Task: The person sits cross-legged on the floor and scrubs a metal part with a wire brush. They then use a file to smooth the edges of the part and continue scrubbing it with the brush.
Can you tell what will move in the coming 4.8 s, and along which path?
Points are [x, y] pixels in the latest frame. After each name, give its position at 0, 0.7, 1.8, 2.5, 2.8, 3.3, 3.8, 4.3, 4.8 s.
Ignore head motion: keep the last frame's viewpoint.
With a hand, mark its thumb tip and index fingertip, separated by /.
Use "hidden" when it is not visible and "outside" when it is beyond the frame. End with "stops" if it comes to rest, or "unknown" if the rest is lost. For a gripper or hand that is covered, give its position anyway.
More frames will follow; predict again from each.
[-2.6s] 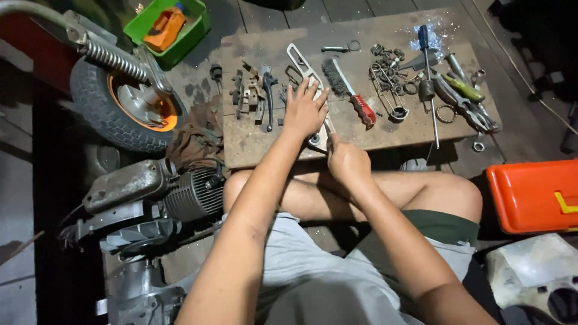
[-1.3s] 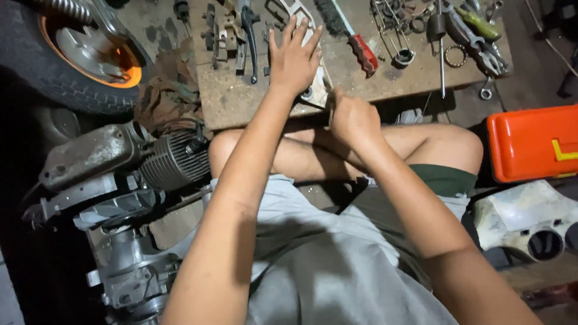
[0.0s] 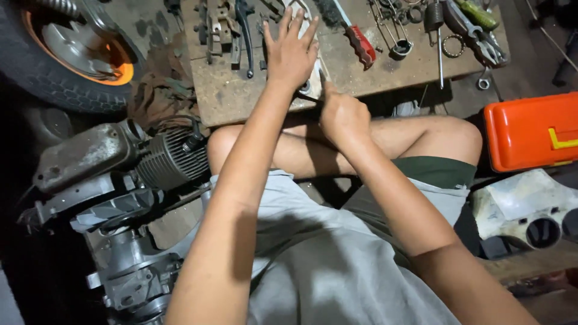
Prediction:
silver metal footrest bracket: [303, 41] [302, 41] [302, 27] [298, 25] [297, 32] [299, 34] [302, 33] [302, 40] [303, 39]
black-handled metal file: [326, 81] [330, 82] [328, 72] [321, 72] [324, 85] [337, 64] [311, 78] stops
left hand: [316, 41]/[315, 16] [316, 42]/[315, 17] [318, 35]/[316, 7] [313, 31]/[314, 7] [311, 37]/[311, 10] [309, 38]/[304, 8] [301, 35]/[301, 7] [290, 80]/[300, 23] [292, 87]/[302, 22]
right hand: [332, 105]/[333, 87] [339, 99]/[338, 92] [337, 88]/[338, 86] [329, 91]/[324, 77] [329, 103]/[329, 91] [335, 81]/[338, 55] [319, 95]/[315, 79] [321, 99]/[316, 80] [318, 92]/[320, 83]

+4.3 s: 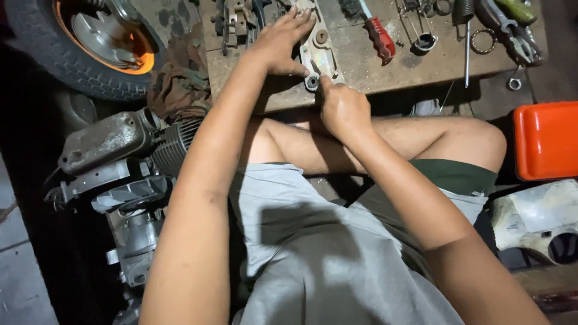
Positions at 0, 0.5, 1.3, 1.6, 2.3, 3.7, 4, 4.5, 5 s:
silver metal footrest bracket: [315, 34] [316, 33] [314, 33] [313, 35] [313, 32] [304, 16] [306, 14] [304, 13] [306, 8]
black-handled metal file: [322, 78] [321, 76] [313, 76] [313, 75] [313, 68] [314, 58] [311, 56] [312, 62] [316, 62]
left hand: [302, 76]/[314, 17] [304, 83]/[315, 16] [303, 87]/[313, 17] [303, 86]/[311, 18] [301, 83]/[311, 15] [295, 73]/[307, 6] [304, 70]/[308, 7] [303, 67]/[309, 6] [307, 66]/outside
right hand: [330, 96]/[327, 77] [328, 89]/[331, 79] [319, 89]/[322, 79] [317, 84]/[320, 81] [320, 80]/[320, 69] [324, 73]/[324, 63] [323, 72]/[317, 59] [321, 79]/[315, 63] [322, 86]/[322, 63]

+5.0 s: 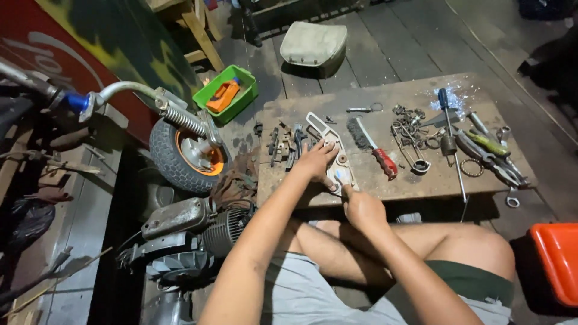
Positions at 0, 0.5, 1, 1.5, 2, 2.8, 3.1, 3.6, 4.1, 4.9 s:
black-handled metal file: [343, 187] [346, 192] [343, 181] [340, 187] [342, 187] [342, 182] [342, 185] [347, 188] [359, 189] [357, 191]
right hand: [348, 205]/[348, 188] [349, 207]/[349, 191] [346, 191]/[348, 181] [344, 197]/[344, 190] [346, 201]/[346, 190] [347, 192]/[345, 185] [350, 198]/[347, 191] [353, 199]/[352, 190] [363, 200]/[365, 188] [363, 202]/[361, 195]

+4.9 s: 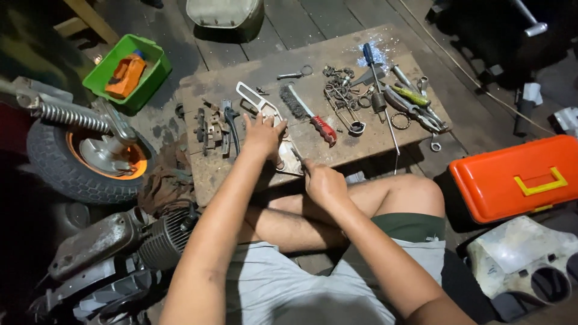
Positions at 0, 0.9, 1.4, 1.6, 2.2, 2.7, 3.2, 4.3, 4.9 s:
black-handled metal file: [302, 161] [304, 157] [297, 157] [294, 154] [297, 160] [297, 162] [296, 163] [299, 137] [271, 124]
left hand: [278, 164]/[284, 122] [285, 159]/[287, 122] [287, 164]/[287, 121] [288, 163]/[286, 119] [287, 162]/[287, 122] [285, 165]/[286, 123] [282, 163]/[285, 127] [287, 154]/[280, 136] [292, 155]/[282, 136]
right hand: [309, 172]/[306, 165] [309, 162]/[305, 154] [303, 164]/[301, 158] [299, 163]/[298, 156] [304, 171]/[303, 161] [303, 172]/[301, 164] [302, 172]/[302, 163] [303, 144]/[302, 134] [276, 132]/[280, 125]

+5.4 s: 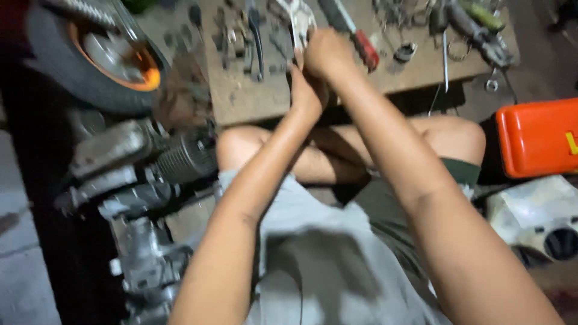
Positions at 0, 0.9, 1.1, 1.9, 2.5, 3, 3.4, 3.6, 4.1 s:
silver metal footrest bracket: [302, 34] [308, 42] [305, 47] [300, 54] [300, 42] [308, 29] [299, 33] [306, 27] [318, 27]
black-handled metal file: [310, 36] [364, 80] [368, 86] [371, 102] [356, 93] [353, 95] stops
left hand: [293, 64]/[305, 48] [314, 77]/[312, 54] [311, 85]/[308, 56] [310, 94]/[301, 64] [329, 89]/[305, 63] [328, 89]/[310, 56] [324, 89]/[305, 58] [326, 87]/[309, 55] [323, 91]/[314, 53]
right hand: [303, 54]/[315, 48] [361, 98]/[360, 72] [362, 98]/[358, 86] [356, 115]/[356, 95] [355, 101]/[365, 80] [356, 96]/[350, 91] [362, 93]/[354, 89] [358, 95]/[350, 90] [356, 95]/[350, 91]

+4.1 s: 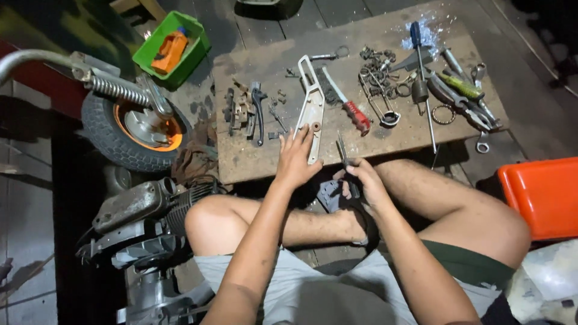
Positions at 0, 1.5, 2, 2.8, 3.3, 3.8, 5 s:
silver metal footrest bracket: [312, 108] [356, 167] [343, 141] [309, 149] [314, 138] [306, 139] [307, 132]
black-handled metal file: [347, 164] [396, 163] [389, 161] [364, 177] [358, 183] [341, 151] [321, 138]
left hand: [321, 163]/[311, 129] [312, 196]/[325, 152] [301, 143]/[284, 124] [324, 160]/[300, 127] [323, 157]/[291, 126] [324, 159]/[299, 137] [308, 174]/[301, 135]
right hand: [352, 167]/[347, 162] [402, 141]/[401, 145] [406, 137]/[402, 144] [361, 162]/[362, 168] [360, 169]/[356, 174] [347, 163]/[348, 150] [323, 153]/[328, 155]

